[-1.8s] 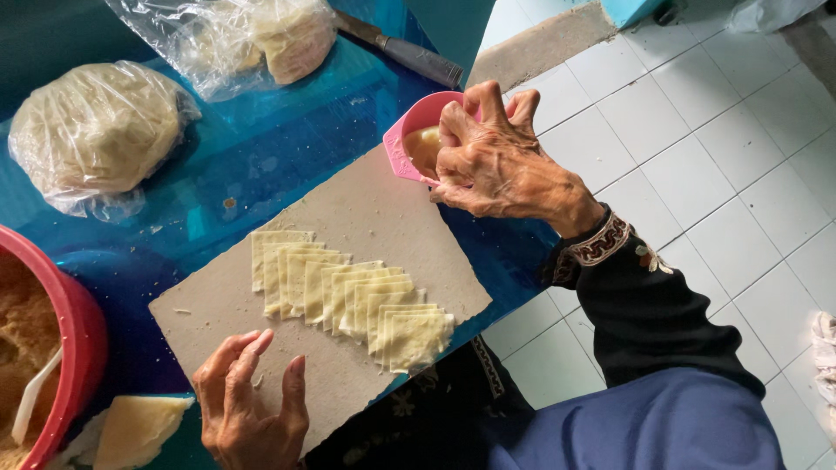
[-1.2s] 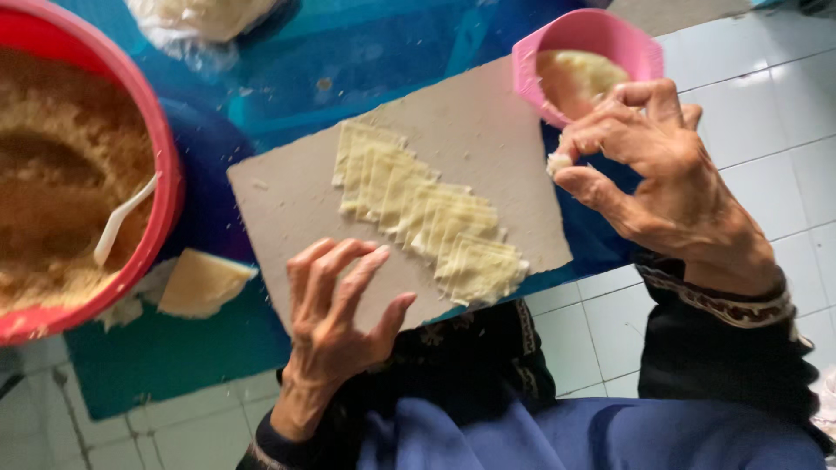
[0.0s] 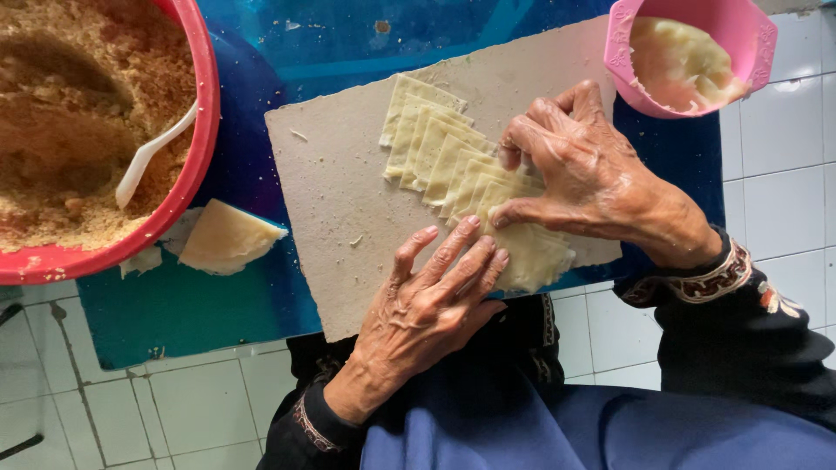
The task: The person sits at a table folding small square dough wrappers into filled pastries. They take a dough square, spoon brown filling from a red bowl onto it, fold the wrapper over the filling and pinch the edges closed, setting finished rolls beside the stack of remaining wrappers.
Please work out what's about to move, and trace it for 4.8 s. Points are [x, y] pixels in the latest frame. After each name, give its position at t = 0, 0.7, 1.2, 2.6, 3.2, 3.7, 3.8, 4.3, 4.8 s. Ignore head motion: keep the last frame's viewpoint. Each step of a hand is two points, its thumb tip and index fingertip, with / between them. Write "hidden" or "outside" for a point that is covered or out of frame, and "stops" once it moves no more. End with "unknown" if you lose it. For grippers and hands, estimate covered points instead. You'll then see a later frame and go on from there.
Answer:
left hand: [492, 307]/[500, 255] [495, 310]/[501, 255] [484, 290]/[471, 215] [468, 261]/[455, 193] stops
right hand: [502, 218]/[514, 160] [470, 173]/[491, 99] [461, 164]/[477, 95] [440, 144]/[447, 51] [404, 102]/[420, 10] [438, 125]/[433, 112] [433, 127]/[440, 107] [416, 85]/[426, 72] [394, 68]/outside

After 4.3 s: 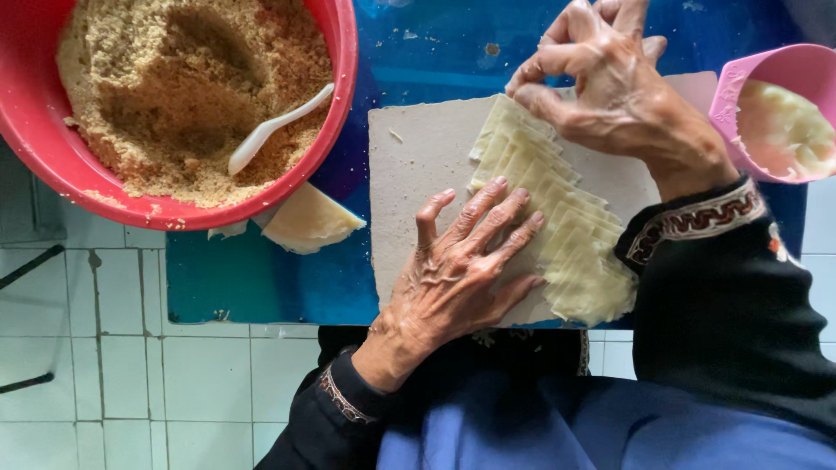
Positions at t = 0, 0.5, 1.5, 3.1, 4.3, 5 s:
left hand: [533, 282]/[538, 214] [534, 278]/[538, 214] [534, 279]/[540, 217] [532, 276]/[539, 216] [547, 350]/[587, 282] [546, 348]/[582, 282]
right hand: [516, 108]/[527, 98] [500, 89]/[526, 22] [536, 178]/[559, 98] unknown

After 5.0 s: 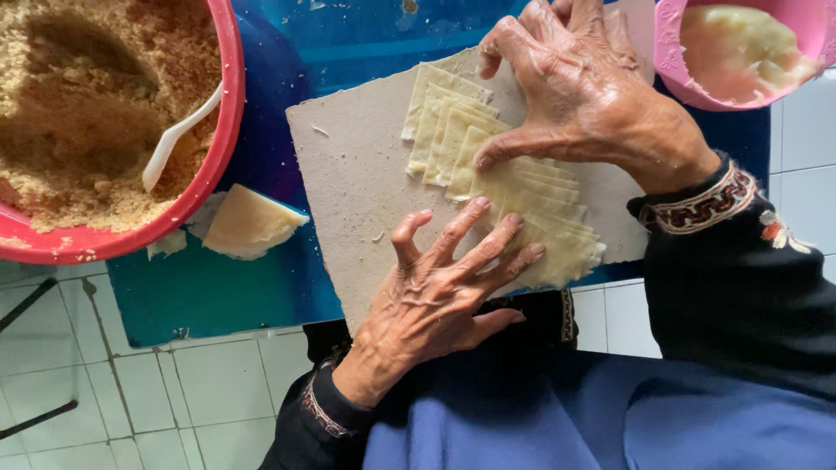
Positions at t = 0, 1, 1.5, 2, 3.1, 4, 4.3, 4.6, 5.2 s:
left hand: [512, 318]/[536, 248] [518, 326]/[549, 252] [521, 325]/[549, 252] [518, 327]/[545, 254] [520, 320]/[544, 248] [519, 319]/[542, 243] [518, 317]/[538, 244] [516, 319]/[533, 246] [516, 326]/[520, 229]
right hand: [479, 167]/[493, 67] [670, 101]/[685, 72] [656, 102]/[674, 77] [666, 104]/[696, 85] [642, 182]/[667, 169] [537, 194]/[551, 148] [509, 177]/[522, 112] [485, 161]/[506, 91] [426, 96]/[455, 23]

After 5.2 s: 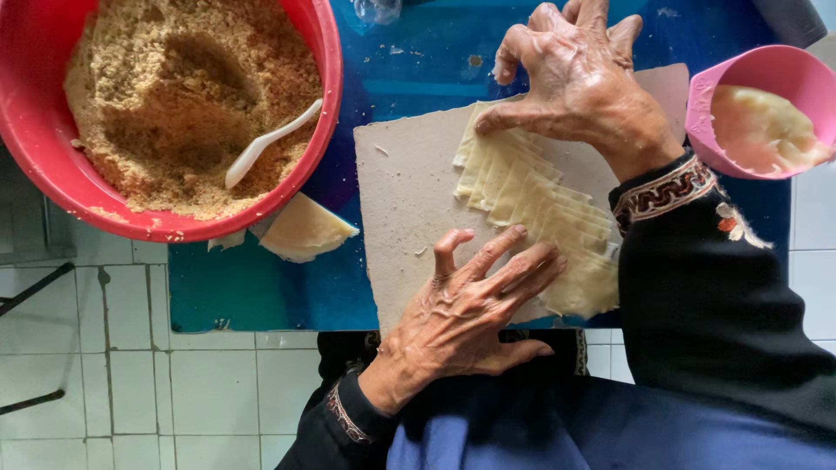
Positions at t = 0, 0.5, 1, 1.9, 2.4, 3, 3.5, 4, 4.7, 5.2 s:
left hand: [545, 353]/[558, 262] [506, 259]/[481, 167] [500, 254]/[491, 172] [507, 272]/[519, 207] [506, 272]/[514, 208] [514, 294]/[543, 242] stops
right hand: [479, 135]/[513, 77] [487, 114]/[513, 67] [502, 151]/[510, 99] [563, 187]/[521, 173] [569, 173]/[533, 163] [557, 230]/[561, 203] [546, 201]/[567, 147] [544, 145]/[571, 118] [570, 205]/[589, 145] [565, 173]/[596, 118]

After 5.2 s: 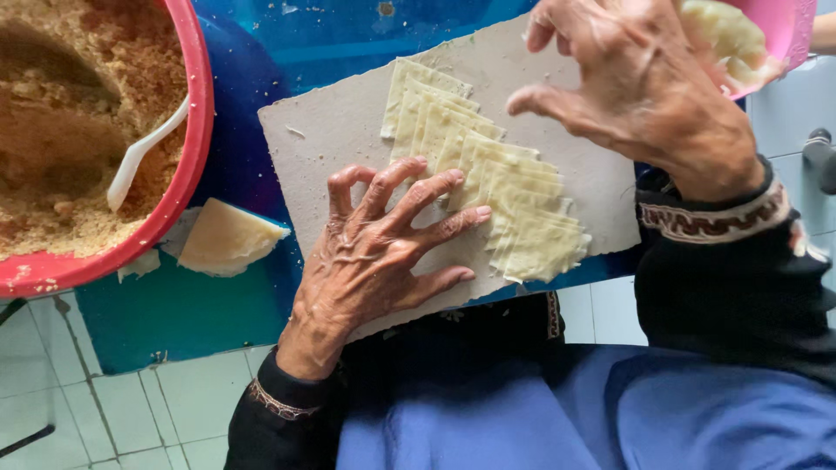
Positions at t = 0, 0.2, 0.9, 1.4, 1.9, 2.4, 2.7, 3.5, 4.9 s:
right hand: [504, 130]/[530, 60] [528, 223]/[534, 153] [544, 205]/[555, 134] [537, 200]/[555, 133] [525, 227]/[527, 154] [502, 167]/[501, 91] [510, 128]/[529, 51] [541, 217]/[524, 147] [593, 230]/[585, 206]

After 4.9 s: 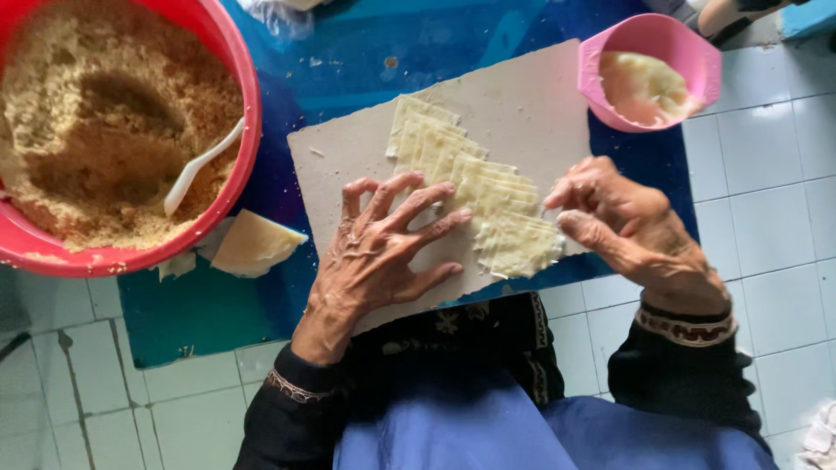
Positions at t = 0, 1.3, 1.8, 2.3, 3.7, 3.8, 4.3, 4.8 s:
pale square dough wrapper: [528, 247] [528, 247] [528, 247] [522, 249] [539, 184] [524, 169] [377, 264] [389, 269]
left hand: [455, 267]/[468, 212] [455, 270]/[434, 192] [420, 335]/[405, 254] [449, 316]/[443, 260] [480, 308]/[489, 265] [480, 309]/[492, 262] [350, 309]/[318, 276] [357, 297]/[337, 293]
right hand: [558, 224]/[551, 207] [617, 259]/[611, 248] [543, 285]/[542, 276] [540, 287]/[544, 272] [554, 184]/[556, 170] [536, 172]/[538, 160] [394, 289]/[379, 283] [396, 324]/[389, 295]

